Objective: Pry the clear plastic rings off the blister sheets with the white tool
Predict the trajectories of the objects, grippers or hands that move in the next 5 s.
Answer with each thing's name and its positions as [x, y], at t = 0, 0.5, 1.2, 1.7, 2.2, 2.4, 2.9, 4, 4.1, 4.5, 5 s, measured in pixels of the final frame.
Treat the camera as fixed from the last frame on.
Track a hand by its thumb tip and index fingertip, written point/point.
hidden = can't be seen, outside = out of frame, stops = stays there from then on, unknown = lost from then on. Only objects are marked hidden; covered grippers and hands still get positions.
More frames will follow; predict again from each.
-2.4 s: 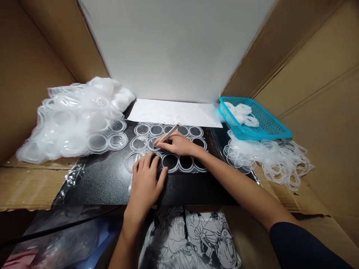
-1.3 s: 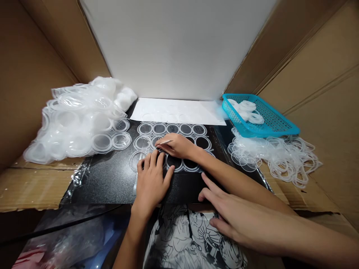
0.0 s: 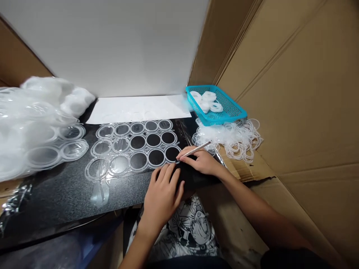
white pry tool: [194, 151] [194, 152] [186, 162] [193, 155] [185, 152] [192, 147] [195, 159] [193, 127] [199, 134] [193, 146] [206, 152]
thin clear plastic ring: hidden hidden hidden hidden [174, 155] [174, 155] [174, 155] [173, 147] [174, 153] [172, 168] [169, 168]
left hand: [181, 180]/[182, 169] [182, 181]/[182, 169] [184, 180]/[181, 166] [184, 179]/[182, 168] [185, 179]/[180, 167] [184, 180]/[181, 169] [184, 180]/[181, 169] [182, 182]/[182, 171] [180, 181]/[180, 172] [159, 158]/[174, 156] [156, 160]/[172, 152]
right hand: [180, 157]/[177, 159] [180, 158]/[176, 160] [176, 161]/[171, 161] [180, 160]/[174, 162] [176, 153]/[170, 152] [178, 155]/[173, 157] [181, 162]/[174, 163] [175, 137]/[170, 137] [179, 144]/[174, 144] [177, 156]/[170, 155] [186, 153]/[181, 153]

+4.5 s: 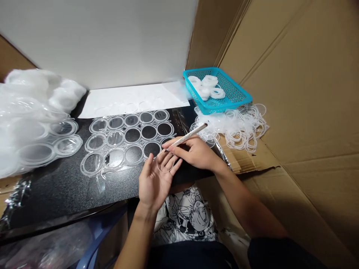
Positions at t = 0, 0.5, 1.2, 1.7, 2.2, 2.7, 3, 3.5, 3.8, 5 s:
white pry tool: [187, 137] [201, 143] [204, 146] [201, 142] [198, 142] [198, 142] [198, 142] [192, 169] [189, 175] [219, 142]
thin clear plastic ring: [165, 161] [163, 161] [163, 162] [159, 163] [161, 162] [161, 163] [161, 163] [163, 163] [163, 163] [192, 138]
left hand: [152, 152]/[167, 149] [150, 153]/[167, 145] [147, 154]/[163, 143] [146, 155]/[160, 147] [148, 155]/[162, 145] [146, 155]/[161, 143] [146, 155]/[163, 144] [149, 155]/[164, 146] [150, 155]/[165, 145] [158, 160]/[169, 154]
right hand: [169, 149]/[163, 148] [181, 145]/[175, 145] [182, 144]/[175, 144] [182, 142]/[177, 141] [180, 144]/[176, 142] [179, 145]/[176, 142] [179, 145]/[175, 142] [175, 162]/[167, 160] [168, 175]/[166, 170] [199, 130]/[197, 126]

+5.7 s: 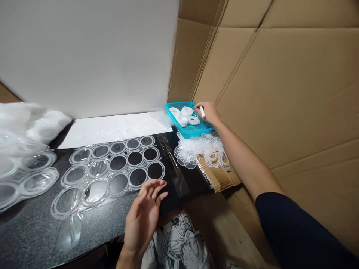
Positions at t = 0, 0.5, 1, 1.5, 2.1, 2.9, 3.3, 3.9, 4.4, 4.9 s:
white pry tool: [202, 111] [193, 118] [195, 119] [209, 132] [153, 165] [157, 197] [156, 170] [155, 172] [157, 196] [137, 141]
left hand: [145, 188]/[156, 180] [146, 188]/[157, 181] [146, 189]/[157, 181] [149, 192]/[157, 186] [145, 205]/[146, 194] [147, 202]/[144, 190] [145, 206]/[144, 195] stops
right hand: [196, 110]/[194, 109] [190, 120]/[190, 119] [195, 121]/[192, 120] [191, 128]/[184, 127] [141, 179]/[141, 181] [142, 189]/[136, 188] [140, 182]/[135, 184] [142, 184]/[138, 187] [140, 188]/[134, 189] [133, 140]/[131, 142]

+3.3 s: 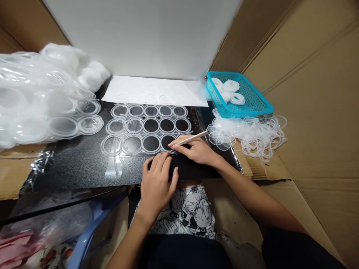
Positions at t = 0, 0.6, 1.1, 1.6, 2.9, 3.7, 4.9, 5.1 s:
white pry tool: [191, 139] [189, 140] [186, 163] [172, 106] [166, 151] hidden [147, 160] [139, 139]
left hand: [175, 167]/[175, 158] [175, 167]/[175, 158] [176, 167]/[174, 156] [177, 167]/[175, 157] [158, 166]/[157, 157] [158, 167]/[157, 158] [138, 166]/[137, 156] [139, 166]/[138, 157]
right hand: [174, 146]/[168, 146] [174, 149]/[170, 150] [172, 152]/[165, 151] [169, 104]/[165, 106] [153, 153]/[149, 154] unknown

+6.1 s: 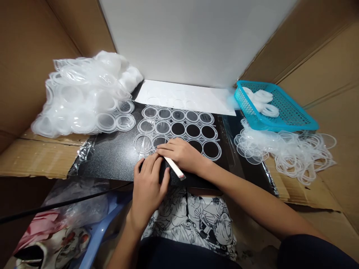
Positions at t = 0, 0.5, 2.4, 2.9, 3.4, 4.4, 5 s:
white pry tool: [174, 167] [176, 137] [217, 84] [307, 77] [296, 100] [157, 132] [155, 141]
thin clear plastic ring: hidden hidden [191, 104] [286, 97] hidden hidden hidden
right hand: [161, 155]/[157, 153] [161, 147]/[155, 148] [195, 96]/[191, 98] [287, 89]/[282, 90] [282, 104]/[277, 107] [142, 145]/[143, 146] [141, 150]/[140, 152]

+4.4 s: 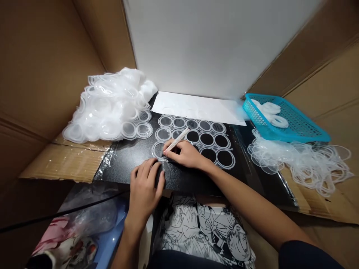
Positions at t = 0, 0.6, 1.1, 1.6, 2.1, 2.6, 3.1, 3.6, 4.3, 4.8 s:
white pry tool: [177, 140] [175, 149] [171, 129] [204, 123] [242, 117] [245, 133] [243, 145] [247, 138] [244, 149] [236, 131]
thin clear plastic ring: hidden hidden hidden hidden hidden [223, 140] [223, 140] [231, 139] [240, 131] [240, 131]
left hand: [161, 172]/[162, 165] [163, 172]/[165, 162] [164, 171]/[165, 163] [163, 171]/[163, 164] [198, 164]/[200, 155] [236, 165]/[233, 154] [237, 165]/[233, 153] [238, 167]/[233, 155] stops
right hand: [163, 153]/[163, 153] [162, 157]/[161, 159] [168, 126]/[163, 129] unknown

